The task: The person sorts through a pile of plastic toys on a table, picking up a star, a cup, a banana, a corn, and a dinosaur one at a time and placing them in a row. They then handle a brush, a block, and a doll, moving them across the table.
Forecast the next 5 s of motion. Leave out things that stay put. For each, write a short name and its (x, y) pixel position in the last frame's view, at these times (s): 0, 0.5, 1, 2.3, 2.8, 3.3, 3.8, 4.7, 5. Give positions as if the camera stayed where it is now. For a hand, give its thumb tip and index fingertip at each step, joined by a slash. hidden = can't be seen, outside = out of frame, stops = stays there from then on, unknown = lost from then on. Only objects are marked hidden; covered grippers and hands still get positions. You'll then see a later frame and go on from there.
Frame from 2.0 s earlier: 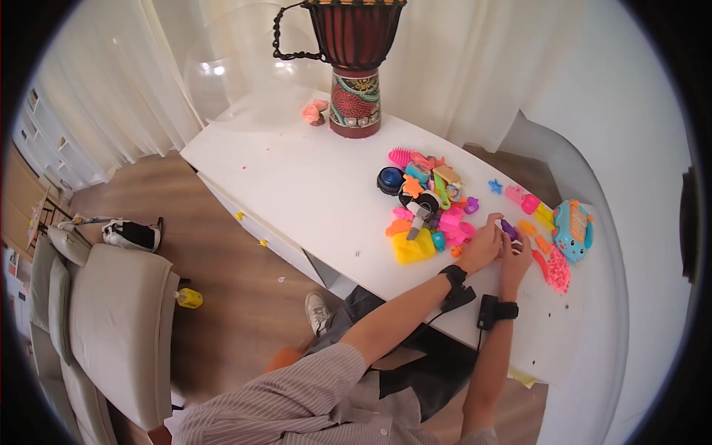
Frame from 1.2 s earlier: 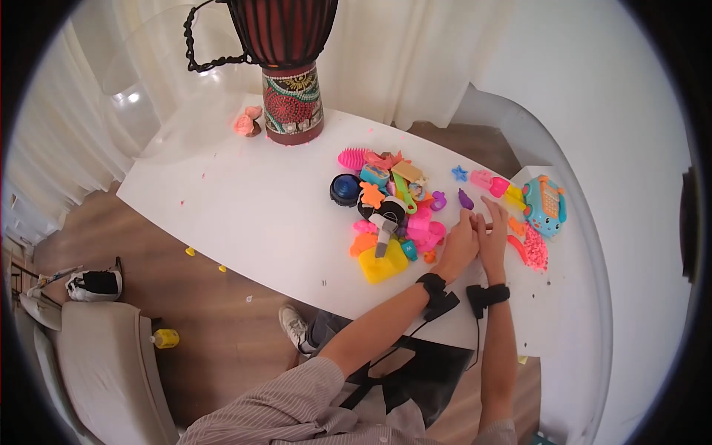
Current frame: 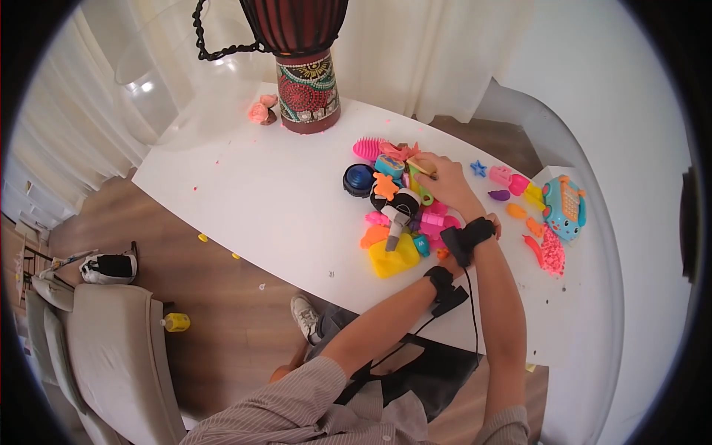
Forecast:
tan square toy biscuit: (422, 166) (443, 168) (503, 214) (502, 229) (495, 226) (492, 232) (488, 222) stops
left hand: (478, 240)/(482, 225) (491, 227)/(493, 212) (488, 223)/(487, 197) (499, 232)/(498, 217) (494, 231)/(494, 219) (488, 237)/(491, 222) (487, 226)/(488, 213) (480, 225)/(481, 205) (483, 224)/(483, 207)
right hand: (417, 178)/(415, 158) (443, 187)/(448, 156) (499, 230)/(518, 206) (498, 237)/(501, 223) (504, 238)/(509, 224) (504, 237)/(504, 231) (502, 236)/(501, 232) stops

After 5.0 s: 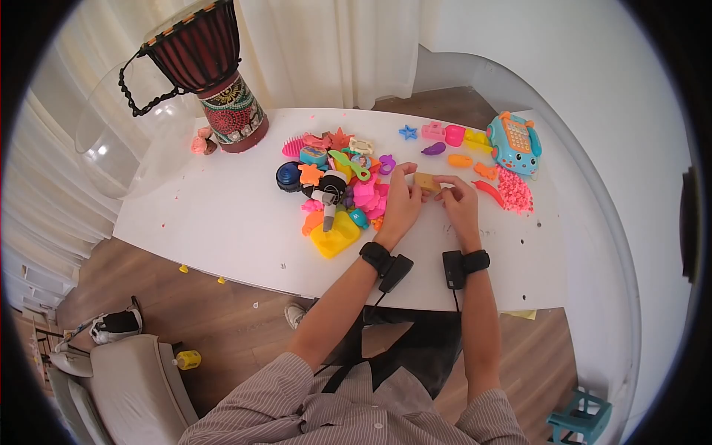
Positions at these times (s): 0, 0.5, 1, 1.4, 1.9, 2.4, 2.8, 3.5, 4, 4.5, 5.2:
tan square toy biscuit: (425, 181) (429, 179) (435, 180) (437, 180) (440, 180) stops
coral red flower-shaped toy: (316, 141) (316, 141) (316, 141) (316, 141) (316, 141) (316, 141) (316, 141) (320, 143) (315, 143) (384, 131) (423, 177)
left hand: (418, 182)/(414, 165) (421, 186)/(417, 169) (420, 187)/(422, 173) (420, 187)/(427, 177) (419, 189)/(428, 183) (420, 187)/(430, 184) (410, 182)/(421, 177) (338, 161)/(328, 135) (322, 157)/(316, 143) (382, 129)/(379, 134) (429, 187)/(423, 176)
right hand: (445, 191)/(437, 180) (446, 187)/(440, 177) (451, 188)/(451, 178) (447, 193)/(450, 183) (447, 194)/(450, 180) (444, 192)/(451, 178) (446, 192)/(452, 178) (449, 195)/(449, 183) (450, 193)/(450, 183) (452, 193)/(450, 183) (456, 191)/(455, 186)

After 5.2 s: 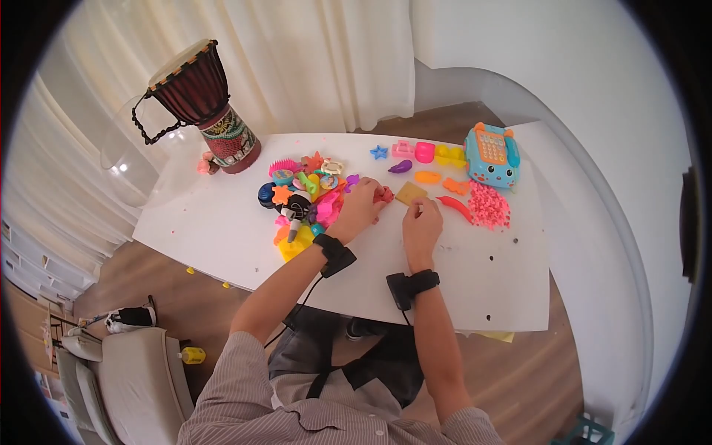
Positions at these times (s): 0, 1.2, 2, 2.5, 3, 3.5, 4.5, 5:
coral red flower-shaped toy: (383, 195) (381, 187) (379, 187) (379, 187) (376, 187) (366, 189) (271, 191) (252, 200)
orange star-shaped mold: (281, 195) (281, 195) (281, 196) (281, 197) (279, 195) (265, 189) (247, 189) (238, 179)
dark blue round toy: (267, 195) (267, 195) (267, 195) (267, 195) (267, 195) (267, 195) (267, 195) (253, 190)
left hand: (386, 204)/(382, 194) (381, 199)/(382, 185) (297, 185)/(292, 169) (284, 207)/(284, 190) (282, 208)/(280, 193) (262, 200)/(257, 189) (239, 188)/(239, 182) (246, 189)/(247, 178)
right hand: (415, 207)/(414, 202) (405, 211)/(407, 197) (410, 212)/(413, 198) (402, 209)/(402, 189) (375, 208)/(380, 182) (366, 201)/(373, 190) (273, 201)/(273, 188) (257, 209)/(252, 192)

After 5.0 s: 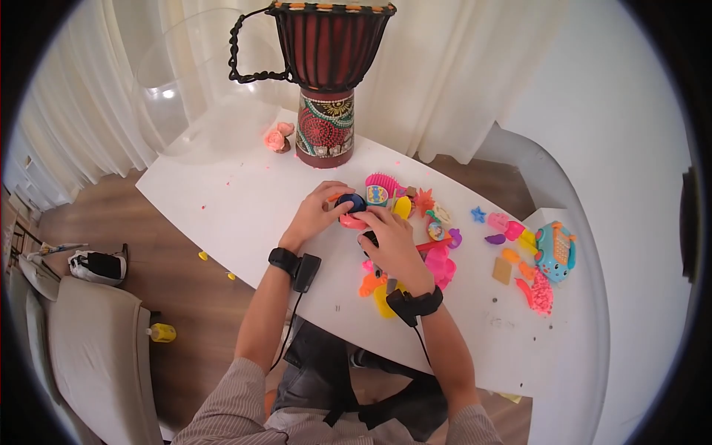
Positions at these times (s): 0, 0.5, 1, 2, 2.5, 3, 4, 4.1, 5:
coral red flower-shaped toy: (353, 220) (333, 240) stops
black and white doll leg with shoe: (400, 255) (396, 256) (397, 249) (496, 260) (534, 319) (525, 325) stops
black and white doll leg with shoe: (376, 245) (376, 245) (376, 245) (365, 243) (359, 250) (499, 303) (515, 317) stops
left hand: (348, 203)/(351, 189) (341, 198)/(348, 184) (345, 202)/(348, 183) (377, 246)/(372, 225) (368, 252)/(376, 228) (502, 300)/(511, 281) (492, 297)/(504, 278) (461, 279)/(471, 256) (436, 272)/(443, 250)
right hand: (364, 238)/(363, 215) (392, 262)/(389, 227) (393, 254)/(394, 223) (498, 261)/(509, 233) (530, 321)/(544, 304) (519, 327)/(540, 306) (543, 322)/(544, 314) (546, 323)/(546, 316) (444, 280)/(453, 260)

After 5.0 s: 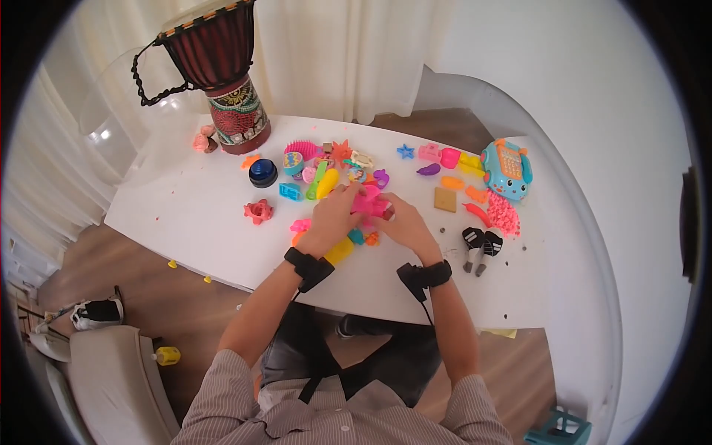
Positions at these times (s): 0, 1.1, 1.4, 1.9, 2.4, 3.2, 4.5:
pink toy slipper: (363, 202) (376, 153) (390, 159) (394, 173) (397, 186) (400, 195) (431, 241)
pink toy slipper: (379, 207) (395, 178) (409, 175) (409, 174) (415, 177) (425, 209) (457, 238)
left hand: (363, 215)/(362, 191) (380, 157)/(373, 145) (390, 163)/(386, 149) (393, 187)/(397, 159) (395, 204)/(399, 175) (396, 217)/(401, 199) (421, 259)/(432, 246)
right hand: (371, 220)/(378, 199) (394, 185)/(400, 177) (405, 180)/(412, 165) (402, 180)/(418, 161) (409, 183)/(414, 172) (420, 224)/(425, 217) (449, 259)/(458, 244)

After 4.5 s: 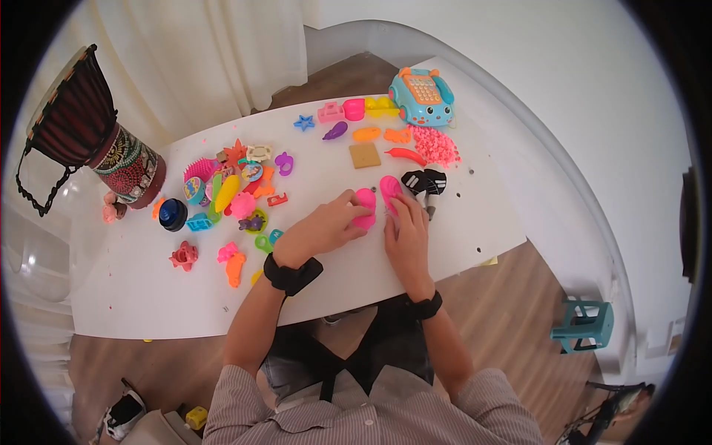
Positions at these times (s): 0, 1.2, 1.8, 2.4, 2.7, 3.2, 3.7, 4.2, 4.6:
pink toy slipper: (364, 208) (394, 190) stops
pink toy slipper: (392, 194) (409, 196) (412, 192) stops
yellow sand mold: (257, 277) (257, 277) (257, 277) (288, 279) (283, 271) (258, 272) (263, 140) (271, 159) (272, 159)
small teal toy: (276, 237) (276, 237) (276, 237) (276, 237) (276, 237) (282, 239) (290, 151) (312, 145) (304, 147)
left hand: (361, 232)/(368, 213) (395, 224)/(398, 196) (371, 217)/(373, 192) (284, 313)/(275, 276) (274, 299)/(259, 263) (255, 304)/(235, 266) (262, 166)/(233, 135) (267, 173)/(254, 139) (268, 174)/(256, 144)
right hand: (392, 219)/(395, 200) (413, 214)/(420, 195) (410, 216)/(420, 192) (405, 221)/(409, 197) (325, 251)/(298, 224) (287, 251)/(266, 241) (284, 151)/(284, 146) (307, 142)/(304, 138) (292, 154)/(297, 138)

